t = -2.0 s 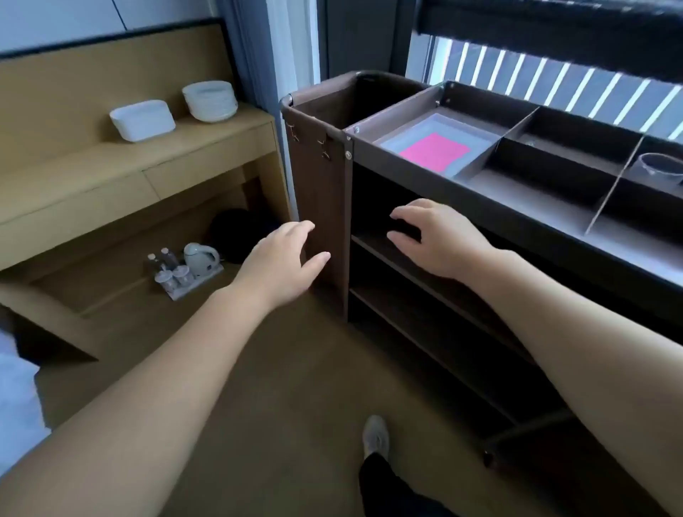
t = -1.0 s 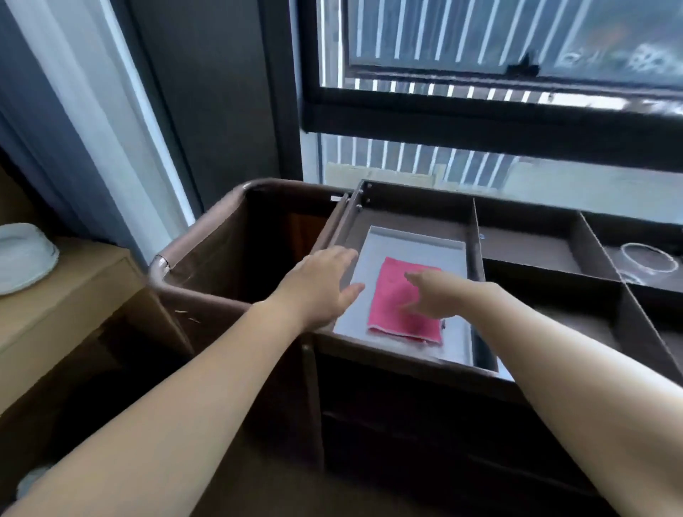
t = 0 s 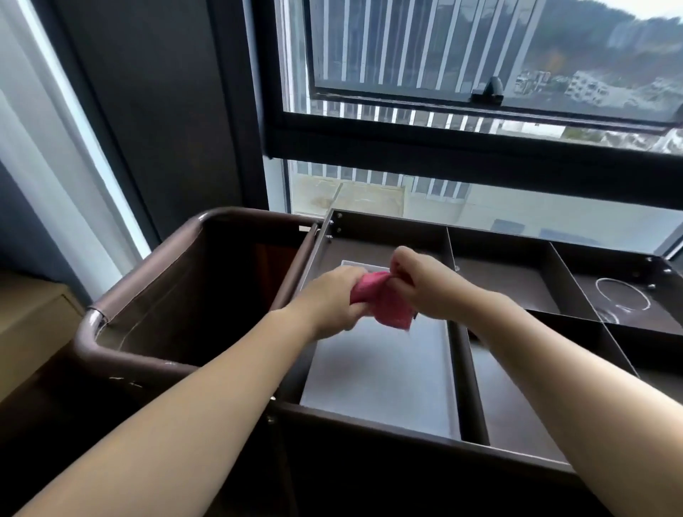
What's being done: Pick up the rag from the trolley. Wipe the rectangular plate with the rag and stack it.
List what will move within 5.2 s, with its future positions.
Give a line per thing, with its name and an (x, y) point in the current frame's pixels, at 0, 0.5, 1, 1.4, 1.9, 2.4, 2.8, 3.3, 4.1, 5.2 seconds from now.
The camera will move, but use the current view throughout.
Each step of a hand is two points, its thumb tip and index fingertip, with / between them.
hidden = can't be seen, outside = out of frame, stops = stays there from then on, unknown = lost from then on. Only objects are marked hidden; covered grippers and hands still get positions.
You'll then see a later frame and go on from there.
pink rag: (386, 298) (242, 275) outside outside outside outside outside outside outside outside
left hand: (371, 305)/(371, 289) (229, 256)/(222, 247) outside outside outside outside outside outside outside outside
right hand: (390, 277)/(395, 274) (263, 270)/(246, 259) outside outside outside outside outside outside outside outside

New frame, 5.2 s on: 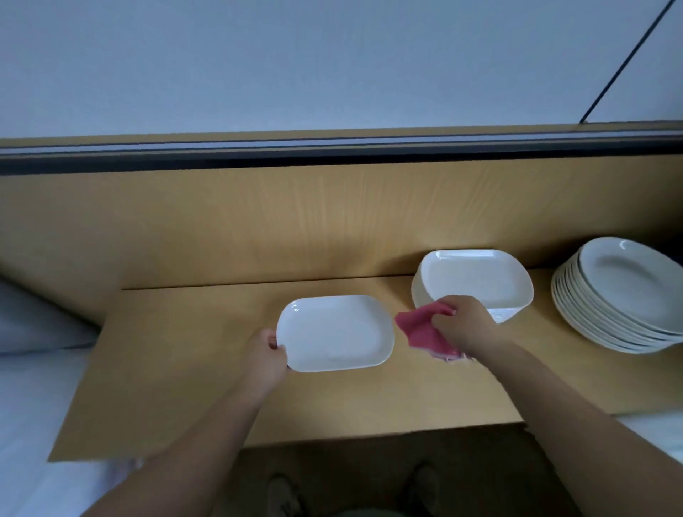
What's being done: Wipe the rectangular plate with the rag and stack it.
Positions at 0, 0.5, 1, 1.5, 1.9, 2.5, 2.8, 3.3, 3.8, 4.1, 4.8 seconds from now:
pink rag: (426, 328) (373, 312) (354, 342) (314, 348) (320, 371) (368, 369) (389, 358) (392, 336) (399, 321) (400, 294) (335, 297)
white rectangular plate: (335, 334) (342, 349) (346, 353) (344, 350) (345, 360) (344, 356) (344, 356) (344, 356) (345, 344) (339, 325) (320, 341)
left hand: (279, 349)/(286, 339) (291, 366)/(296, 360) (289, 363)/(304, 347) (297, 358)/(306, 358) (285, 364)/(307, 339) (284, 358)/(295, 338) (287, 354)/(295, 333) (296, 381)/(316, 354) (301, 376)/(308, 381) (307, 321)/(308, 312) (291, 338)/(286, 326)
right hand: (449, 321)/(432, 325) (386, 321)/(380, 326) (336, 355)/(346, 323) (314, 374)/(298, 337) (327, 402)/(304, 369) (386, 387)/(352, 374) (412, 368)/(381, 363) (414, 347)/(384, 334) (429, 338)/(394, 317) (431, 314)/(391, 288) (357, 309)/(328, 285)

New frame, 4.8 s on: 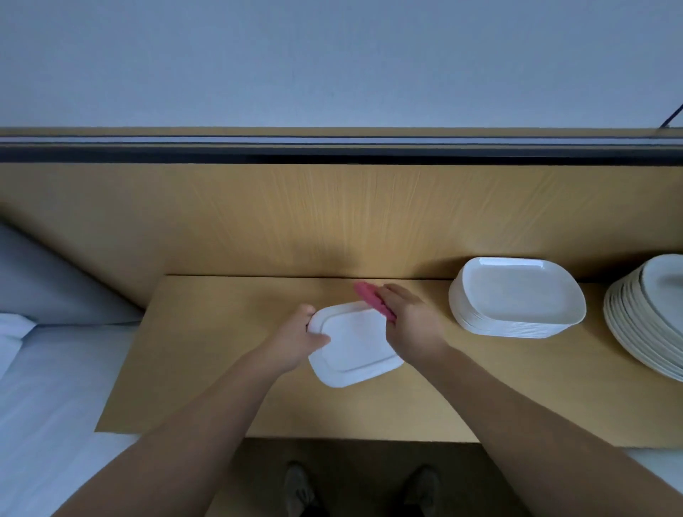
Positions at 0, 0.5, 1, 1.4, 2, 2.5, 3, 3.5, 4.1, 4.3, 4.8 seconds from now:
pink rag: (375, 300) (344, 323) (373, 321) (389, 336) (365, 369) (364, 335) (339, 339) (386, 314) (338, 266) (309, 262) (262, 277)
white rectangular plate: (356, 343) (358, 351) (355, 359) (349, 355) (352, 341) (354, 345) (359, 345) (355, 344) (301, 304) (257, 296) (196, 311)
left hand: (327, 337)/(322, 324) (324, 343)/(319, 319) (313, 348)/(311, 327) (310, 348)/(302, 325) (321, 352)/(308, 337) (320, 351)/(311, 331) (330, 351)/(320, 333) (322, 354)/(308, 328) (268, 317)/(268, 304) (226, 319)/(228, 306) (168, 342)/(183, 326)
right hand: (396, 313)/(368, 287) (342, 342)/(330, 315) (382, 332)/(368, 308) (393, 352)/(387, 319) (359, 400)/(357, 354) (357, 354)/(354, 319) (344, 365)/(327, 340) (396, 331)/(380, 309) (353, 284)/(333, 254) (328, 282)/(304, 252) (283, 293)/(259, 269)

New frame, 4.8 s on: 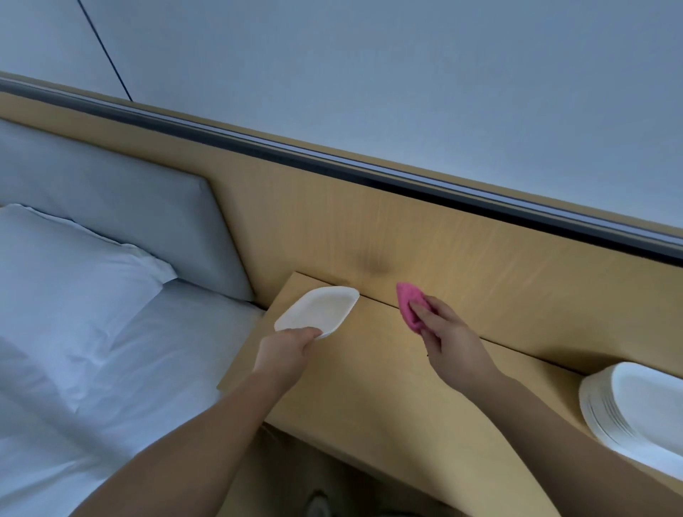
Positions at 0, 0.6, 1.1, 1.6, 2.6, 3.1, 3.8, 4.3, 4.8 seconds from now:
pink rag: (411, 306) (397, 321) (538, 365) outside outside outside (618, 384) (551, 393) (522, 406)
white rectangular plate: (317, 312) (308, 320) (296, 317) stops
white rectangular plate: (660, 413) (660, 413) (660, 413) (660, 413) outside outside (495, 400) (488, 412) (488, 411)
left hand: (306, 334)/(317, 324) (295, 357)/(305, 350) (424, 369)/(425, 361) (618, 401)/(590, 380) (640, 400)/(634, 409) (622, 378)/(627, 379) (443, 380)/(445, 379) (434, 391)/(443, 399) (454, 430)/(442, 367)
right hand: (427, 328)/(411, 298) (410, 344)/(398, 314) (549, 397)/(540, 355) outside outside outside (625, 410)/(624, 365) (563, 421)/(550, 374) (505, 426)/(509, 389)

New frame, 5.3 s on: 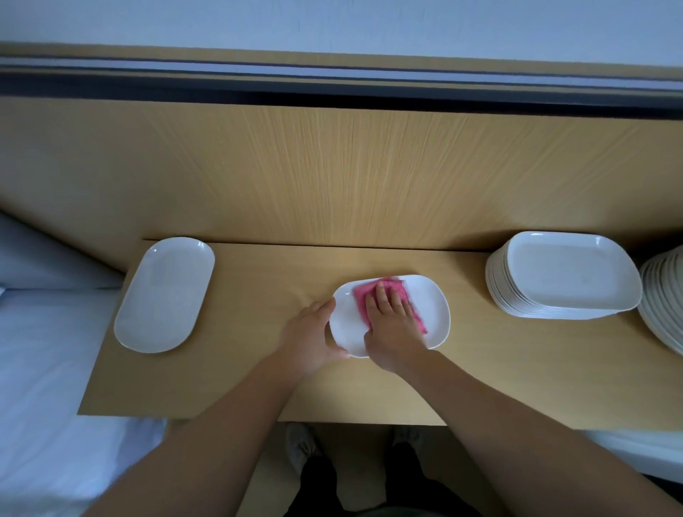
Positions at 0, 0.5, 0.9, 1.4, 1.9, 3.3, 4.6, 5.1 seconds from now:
pink rag: (386, 305) (361, 322) (370, 332) (398, 332) (413, 311) (424, 337) (444, 276) (375, 267)
white rectangular plate: (390, 317) (390, 316) (396, 318) (398, 317) (396, 318) (399, 318) (407, 321) (386, 320)
left hand: (353, 349)/(334, 291) (353, 350)/(332, 295) (355, 347)/(339, 295) (353, 348)/(349, 311) (338, 384)/(337, 343) (358, 346)/(363, 314) (358, 282)/(365, 294) (348, 308)/(350, 295)
right hand: (374, 326)/(370, 286) (365, 348)/(339, 314) (387, 352)/(348, 333) (403, 353)/(380, 339) (444, 321)/(405, 324) (439, 352)/(432, 353) (450, 285)/(431, 265) (392, 284)/(368, 271)

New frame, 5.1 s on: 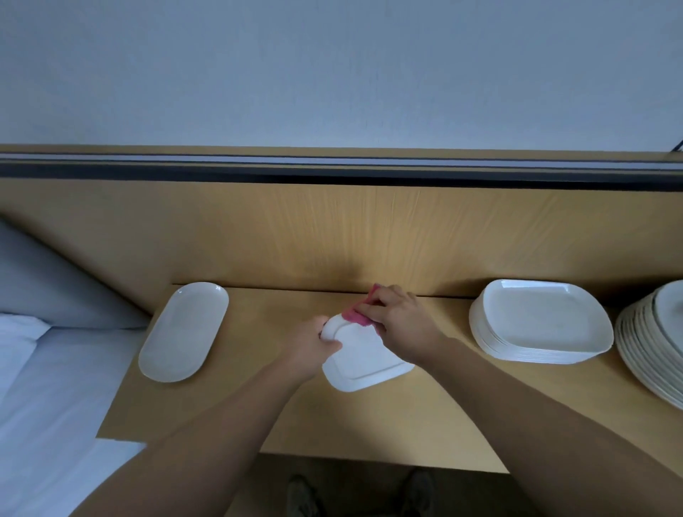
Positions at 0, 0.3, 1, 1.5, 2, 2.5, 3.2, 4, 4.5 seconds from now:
pink rag: (362, 308) (346, 311) (394, 323) (400, 340) (386, 345) (386, 350) (365, 363) (395, 369) (373, 326)
white rectangular plate: (365, 352) (365, 350) (362, 359) (355, 358) (354, 345) (360, 345) (367, 338) (363, 336) (319, 333)
left hand: (338, 345)/(340, 333) (336, 339)/(330, 330) (326, 348)/(312, 333) (319, 351)/(299, 337) (338, 360)/(321, 354) (334, 361)/(334, 360) (341, 354)/(348, 361) (338, 343)/(341, 350) (298, 350)/(300, 333)
right hand: (376, 323)/(355, 312) (361, 331)/(332, 312) (405, 337)/(384, 318) (407, 354)/(391, 333) (381, 363)/(372, 350) (389, 366)/(374, 342) (372, 402)/(356, 374) (409, 400)/(388, 384) (399, 345)/(373, 334)

